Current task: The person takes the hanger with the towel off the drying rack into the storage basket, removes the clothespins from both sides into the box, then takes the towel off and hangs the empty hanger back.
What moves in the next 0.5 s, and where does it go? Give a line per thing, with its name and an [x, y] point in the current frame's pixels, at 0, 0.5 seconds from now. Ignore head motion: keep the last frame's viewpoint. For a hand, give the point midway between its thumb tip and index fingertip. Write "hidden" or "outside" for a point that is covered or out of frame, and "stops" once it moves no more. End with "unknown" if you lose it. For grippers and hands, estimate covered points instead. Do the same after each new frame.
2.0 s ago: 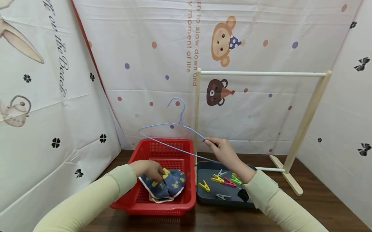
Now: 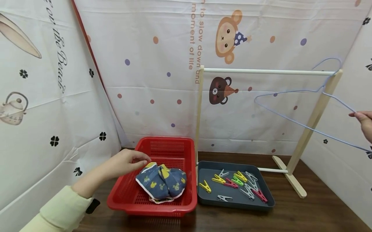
light blue wire hanger: [320, 92] [321, 100]

